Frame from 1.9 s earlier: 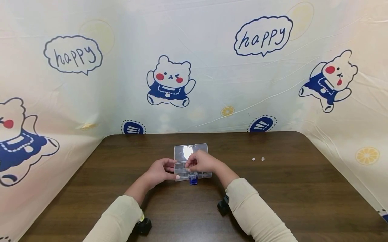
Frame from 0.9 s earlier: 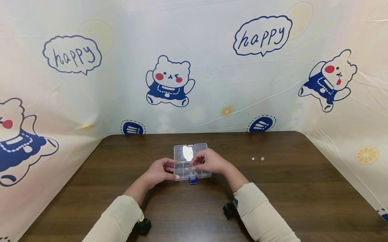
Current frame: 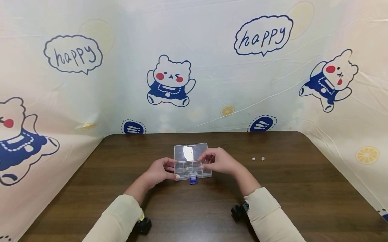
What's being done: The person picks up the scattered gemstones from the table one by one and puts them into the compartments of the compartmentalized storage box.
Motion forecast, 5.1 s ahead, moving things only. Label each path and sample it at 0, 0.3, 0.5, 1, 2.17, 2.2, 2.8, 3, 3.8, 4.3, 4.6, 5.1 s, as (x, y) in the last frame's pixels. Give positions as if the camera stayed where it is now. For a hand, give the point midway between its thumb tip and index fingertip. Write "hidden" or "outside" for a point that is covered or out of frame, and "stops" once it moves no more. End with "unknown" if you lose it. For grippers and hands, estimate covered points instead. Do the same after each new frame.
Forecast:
right hand: (195, 165) (199, 164) (201, 165) (206, 164) (218, 164) (218, 164) (226, 162) (228, 161) (236, 161) (244, 161) (249, 160) (254, 160)

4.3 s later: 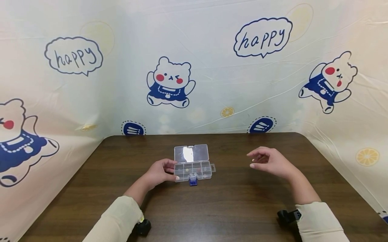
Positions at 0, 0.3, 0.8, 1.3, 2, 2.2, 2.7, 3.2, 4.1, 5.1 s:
right hand: (244, 162) (248, 162) (254, 162) (258, 161) (259, 161) (260, 161) (258, 162) (257, 162) (262, 163) (258, 164)

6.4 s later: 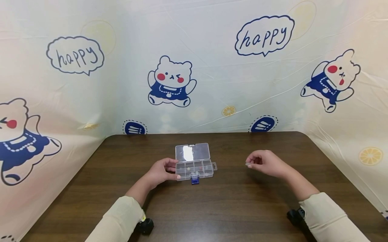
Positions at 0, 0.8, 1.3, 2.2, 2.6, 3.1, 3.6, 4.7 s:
small pale translucent gemstone: (248, 164) (235, 164) (224, 163) (209, 160) (203, 161) (198, 160) (194, 161) (181, 163)
right hand: (243, 166) (229, 165) (218, 164) (202, 163) (197, 163) (193, 162) (187, 163) (176, 163)

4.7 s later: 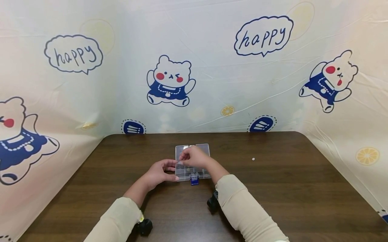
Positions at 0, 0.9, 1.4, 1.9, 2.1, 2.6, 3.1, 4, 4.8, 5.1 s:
right hand: (175, 163) (182, 159) (191, 158) (200, 157) (203, 157) (209, 155) (214, 154) (233, 150) (242, 151) (244, 152)

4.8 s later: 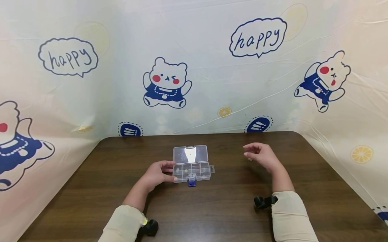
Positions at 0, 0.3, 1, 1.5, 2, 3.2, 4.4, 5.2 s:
small round white gemstone: (250, 159) (250, 159) (250, 159) (250, 159) (250, 159) (249, 159) (236, 150) (221, 155)
right hand: (239, 152) (241, 153) (245, 157) (246, 160) (246, 160) (243, 160) (230, 151) (216, 155)

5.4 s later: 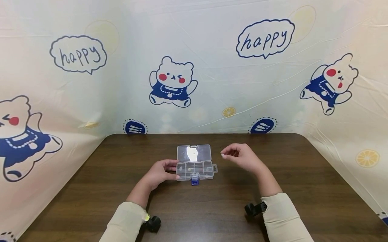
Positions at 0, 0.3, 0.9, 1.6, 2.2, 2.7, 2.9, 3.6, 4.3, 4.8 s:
small round white gemstone: (222, 155) (219, 157) (207, 161) (195, 163) (187, 165) (183, 168) (182, 169) (183, 174) stops
left hand: (174, 170) (174, 170) (174, 170) (174, 170) (173, 170) (173, 170) (173, 170) (173, 170) (172, 167) (170, 163)
right hand: (217, 156) (212, 158) (201, 162) (188, 164) (181, 166) (177, 169) (177, 171) (180, 168) (186, 164) (193, 161)

